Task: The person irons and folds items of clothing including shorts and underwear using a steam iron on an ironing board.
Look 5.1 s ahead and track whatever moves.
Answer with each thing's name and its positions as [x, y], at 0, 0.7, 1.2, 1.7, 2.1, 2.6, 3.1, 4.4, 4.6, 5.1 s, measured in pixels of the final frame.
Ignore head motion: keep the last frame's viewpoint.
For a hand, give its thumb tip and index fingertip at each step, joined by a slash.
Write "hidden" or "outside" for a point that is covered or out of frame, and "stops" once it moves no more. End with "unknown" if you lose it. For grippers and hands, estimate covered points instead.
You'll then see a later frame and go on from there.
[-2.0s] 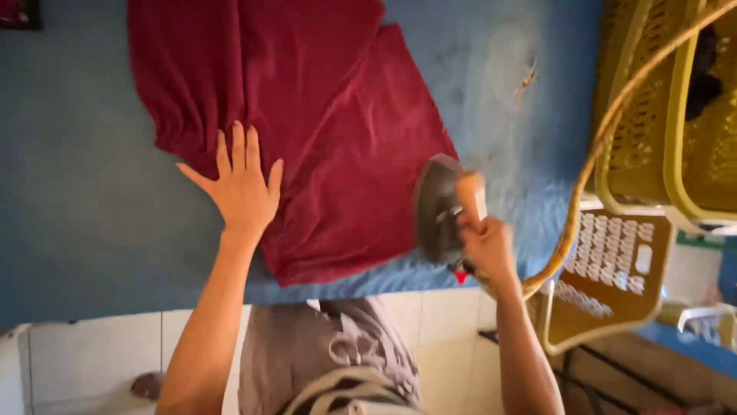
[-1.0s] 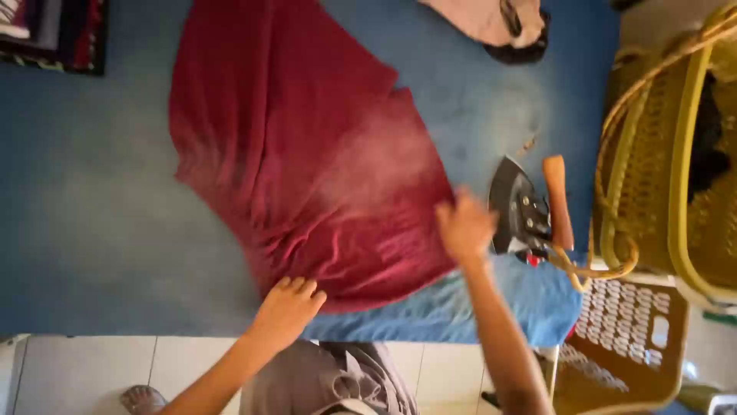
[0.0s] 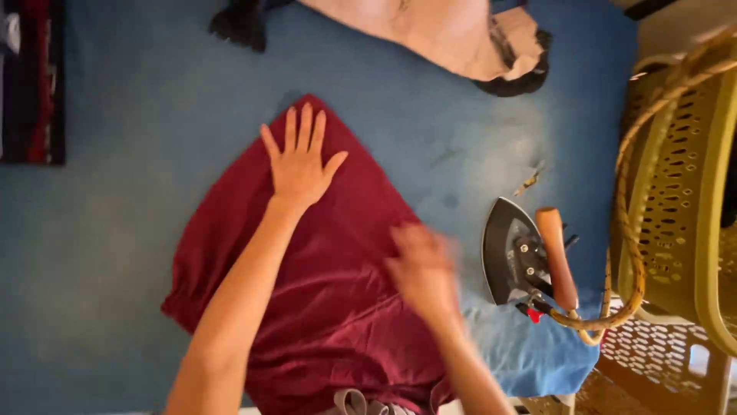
maroon shorts: [317, 265] [317, 265] [317, 265] [317, 265] [317, 265] [317, 265] [317, 269] [301, 220] stops
steam iron with wooden handle: [521, 254] [340, 239] [352, 169] [351, 253] [232, 296] [477, 199] [504, 201] [504, 201] [503, 200] [405, 217]
left hand: [346, 157]/[323, 117] [252, 277]/[211, 241] [248, 274]/[206, 239] [240, 275]/[201, 240] outside [268, 390]/[263, 391] [271, 409]/outside [308, 335]/[275, 281] [314, 350]/[287, 290] [298, 333]/[245, 275]
right hand: [415, 258]/[429, 229] [359, 233]/[371, 228] [368, 161]/[384, 171] [357, 269]/[371, 266] [243, 327]/[251, 319] [487, 205]/[495, 209] [448, 397]/[465, 380] [388, 237]/[393, 205] [513, 218]/[542, 183] [416, 234]/[424, 228]

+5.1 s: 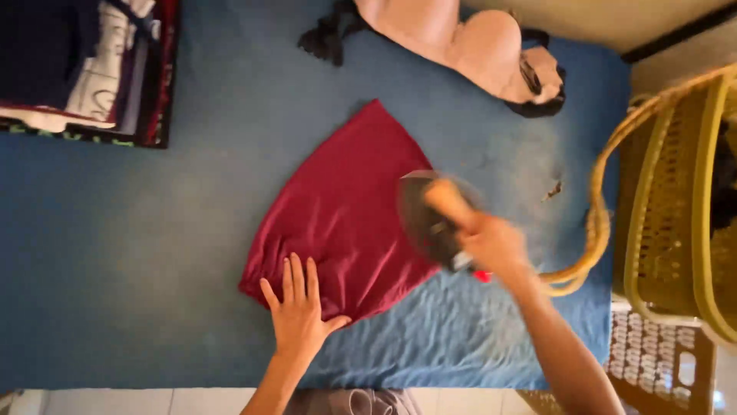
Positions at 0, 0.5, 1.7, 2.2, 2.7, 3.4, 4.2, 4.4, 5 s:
maroon shorts: [343, 219] [343, 219] [363, 219] [382, 198] [376, 264] [381, 255] [381, 255] [378, 257] [432, 311]
steam iron with wooden handle: [443, 219] [346, 173] [523, 246] [523, 246] [523, 246] [516, 237] [509, 297] [531, 285] [531, 285]
left hand: [347, 321]/[308, 259] [344, 323]/[307, 266] [331, 216]/[313, 220] [309, 187]/[302, 175] [349, 260]/[332, 253] [292, 273]/[271, 254] [303, 307]/[311, 293] [301, 289]/[307, 286] [331, 354]/[337, 332]
right hand: [464, 229]/[467, 225] [361, 175]/[367, 176] [327, 323]/[322, 302] [411, 259]/[430, 240] [407, 277]/[420, 273] [518, 241]/[532, 241] [514, 304]/[532, 299] [462, 304]/[470, 283] [525, 308]/[510, 286]

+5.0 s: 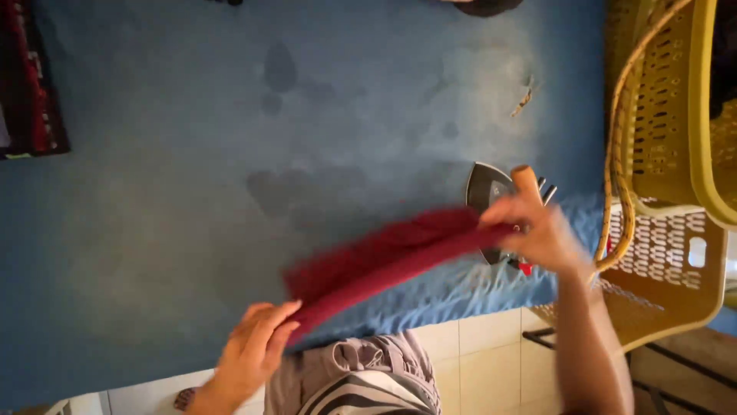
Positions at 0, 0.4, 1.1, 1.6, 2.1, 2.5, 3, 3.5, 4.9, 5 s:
maroon shorts: [391, 263] [349, 225] [331, 232] [331, 232] [331, 232] [331, 232] [260, 281] outside hidden hidden
steam iron with wooden handle: [501, 202] [501, 202] [448, 206] [362, 201] [339, 267] [476, 186] [464, 195] stops
left hand: [297, 324]/[296, 304] [276, 293]/[262, 273] [389, 328]/[389, 284] [340, 349]/[339, 321] [60, 345]/[49, 334] [269, 274]/[247, 253] [164, 323]/[172, 277] outside [319, 349]/[332, 345] [367, 371]/[379, 369]
right hand: [497, 237]/[476, 218] [341, 138]/[325, 130] [464, 218]/[469, 213] [377, 184]/[385, 181] [371, 285]/[364, 280] [449, 208]/[481, 191] [316, 226]/[332, 189] outside [356, 354]/[359, 343] [390, 364]/[392, 355]

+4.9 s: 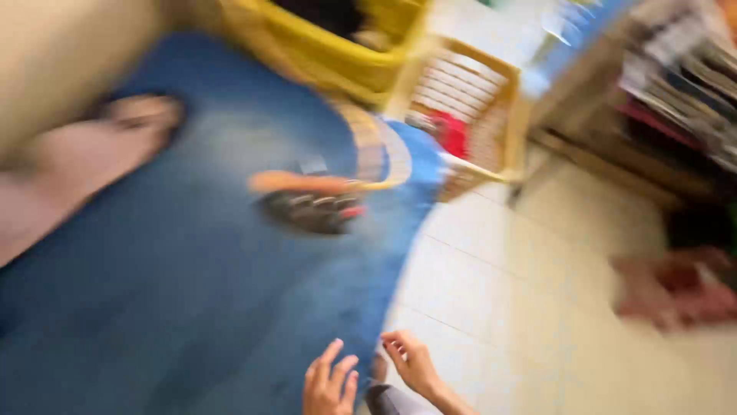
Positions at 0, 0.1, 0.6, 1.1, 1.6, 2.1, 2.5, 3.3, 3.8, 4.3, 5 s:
black underwear with white trim: hidden [410, 127] [410, 127] [410, 127] [425, 143] [476, 128] [476, 132] [474, 149] [349, 311] [209, 294] [176, 289]
mauve underwear: hidden hidden [439, 129] [439, 129] [441, 129] [441, 130] [440, 133] [442, 151] [342, 252] [213, 312] [144, 333]
black garment: hidden hidden [412, 156] [412, 156] [412, 156] [421, 126] [501, 88] [484, 167] [352, 210] [165, 272] [154, 272]
small black sock: hidden hidden hidden hidden hidden hidden hidden [410, 166] [422, 84] [265, 222] [277, 234]
left hand: [351, 375]/[353, 360] [402, 345]/[406, 334] [445, 185]/[445, 179] [439, 180]/[429, 173] [439, 173]/[429, 169] [482, 159]/[474, 150] [488, 161]/[479, 149] [487, 179]/[466, 166] [392, 285]/[377, 292] [276, 293]/[222, 305] [210, 295]/[158, 317]
right hand: [387, 348]/[381, 341] [414, 324]/[409, 319] [455, 208]/[452, 205] [410, 151]/[407, 145] [436, 154]/[434, 155] [434, 130]/[435, 134] [512, 114]/[526, 102] [412, 167]/[415, 168] [452, 78]/[437, 118] [293, 231]/[266, 221] [300, 193]/[285, 183]

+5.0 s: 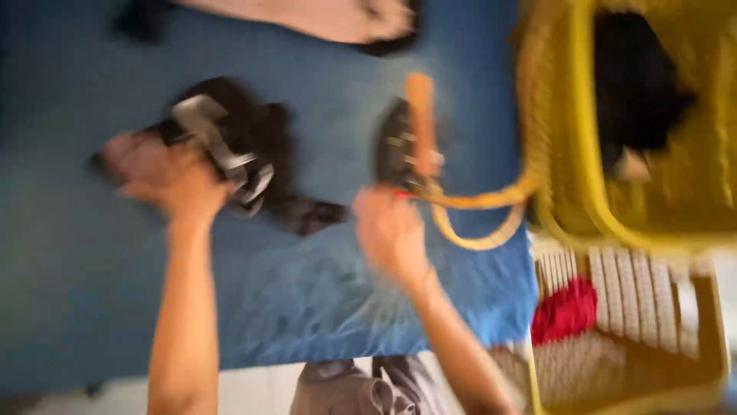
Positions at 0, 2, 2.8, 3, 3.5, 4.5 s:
dark navy underwear: hidden hidden [509, 369] [504, 370] [524, 372] [550, 357]
magenta underwear: [494, 282] [494, 282] [645, 339] [521, 328] [638, 324] [673, 393]
light pink underwear: hidden hidden [522, 274] [499, 272] [685, 327] [699, 361]
right hand: [373, 211]/[373, 191] [585, 291]/[599, 288] [570, 324]/[571, 324] [480, 288]/[492, 276] [630, 337]/[640, 336] [664, 386]/[700, 370]

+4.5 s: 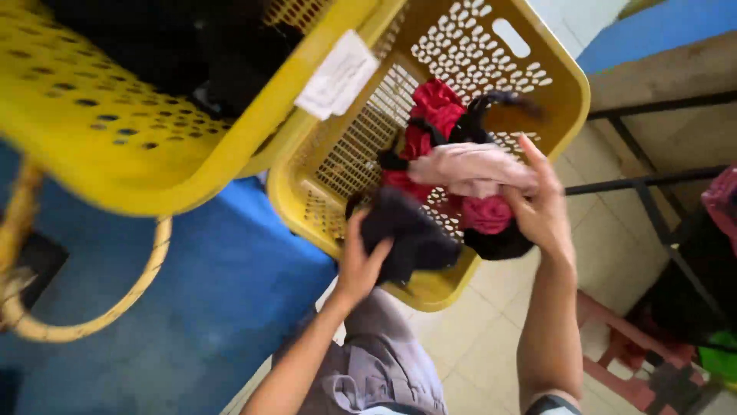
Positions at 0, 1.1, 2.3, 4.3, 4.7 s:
dark navy underwear: [405, 236] outside outside stops
magenta underwear: [487, 213] outside outside stops
light pink underwear: [472, 168] outside outside outside outside
left hand: [383, 244]/[359, 211] [8, 371]/outside outside outside outside
right hand: [501, 186]/[522, 137] outside outside outside outside

